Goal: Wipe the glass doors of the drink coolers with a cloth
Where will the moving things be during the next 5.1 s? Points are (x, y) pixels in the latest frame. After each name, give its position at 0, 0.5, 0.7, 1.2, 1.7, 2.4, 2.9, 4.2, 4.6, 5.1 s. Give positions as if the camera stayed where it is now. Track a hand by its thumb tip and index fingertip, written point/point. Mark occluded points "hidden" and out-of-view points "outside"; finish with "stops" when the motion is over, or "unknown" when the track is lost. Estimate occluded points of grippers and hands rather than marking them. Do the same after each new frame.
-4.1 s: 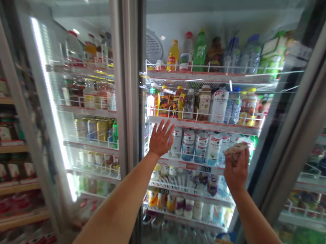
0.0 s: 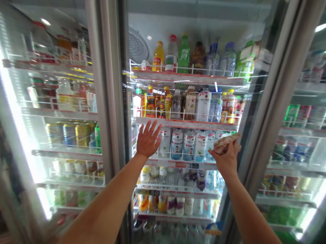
crumpled beige patterned cloth: (227, 143) (226, 143) (224, 143) (205, 167) (203, 169) (206, 167) (204, 179) (210, 151) stops
right hand: (210, 149)/(228, 139) (210, 149)/(225, 139) (210, 148)/(225, 138) (205, 167)/(205, 154) (204, 167)/(201, 155) (205, 166)/(206, 154) (211, 176)/(204, 170) (210, 148)/(209, 147) (211, 148)/(209, 148) (209, 150)/(208, 149)

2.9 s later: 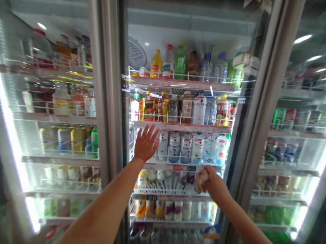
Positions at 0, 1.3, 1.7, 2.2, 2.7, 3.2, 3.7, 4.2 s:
crumpled beige patterned cloth: (201, 181) (206, 154) (207, 155) (207, 155) (207, 156) (210, 157) (216, 158) (215, 163)
left hand: (158, 139)/(160, 129) (195, 151)/(201, 140) stops
right hand: (208, 178)/(201, 173) (206, 151)/(206, 149) (207, 151)/(206, 150) (206, 152)/(205, 152) (207, 152)/(206, 152) (208, 151)/(207, 153) (213, 153)/(213, 153) (208, 151)/(212, 157)

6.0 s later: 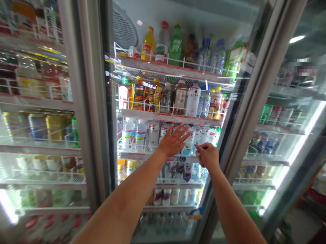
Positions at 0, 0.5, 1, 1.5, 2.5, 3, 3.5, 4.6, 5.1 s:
crumpled beige patterned cloth: (201, 157) (200, 159) (200, 160) (200, 162) (211, 146) (209, 135) (195, 151) (198, 151) (200, 145)
left hand: (185, 144)/(192, 133) (185, 143)/(192, 133) (184, 143)/(192, 133) (185, 144)/(191, 134) (188, 164)/(185, 167) (189, 158)/(193, 153) (180, 150)/(180, 151) (185, 156)/(192, 153) (151, 124)/(156, 118)

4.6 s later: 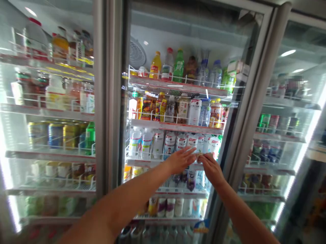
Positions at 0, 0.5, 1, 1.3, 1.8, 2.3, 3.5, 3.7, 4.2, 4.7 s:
crumpled beige patterned cloth: (201, 157) (203, 151) (200, 156) (199, 153) (199, 156) (200, 142) (167, 129) (180, 105) (177, 149) (176, 175)
left hand: (189, 162)/(196, 159) (158, 133)/(163, 126) (152, 128)/(153, 120) (152, 128)/(153, 120) (152, 129)/(153, 120) (156, 129)/(158, 116) (141, 133)/(142, 121) stops
right hand: (202, 163)/(196, 157) (200, 153)/(201, 144) (200, 159)/(196, 151) (201, 159)/(197, 152) (200, 158)/(197, 150) (205, 148)/(200, 140) (169, 135)/(162, 131) (180, 111)/(179, 101) (181, 154)/(172, 153) (182, 177)/(172, 174)

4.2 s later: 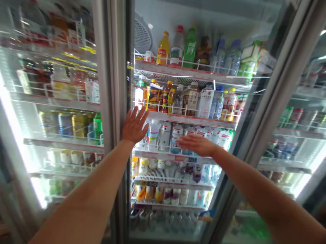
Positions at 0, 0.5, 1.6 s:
crumpled beige patterned cloth: (185, 142) (183, 167) hidden
right hand: (190, 147)/(181, 146) (190, 170)/(180, 166) (167, 140)/(156, 136)

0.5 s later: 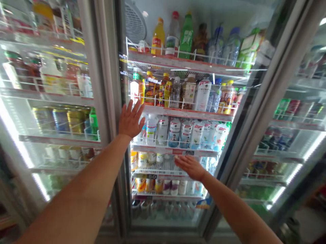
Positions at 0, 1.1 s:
right hand: (187, 163)/(177, 160) (164, 135)/(153, 131)

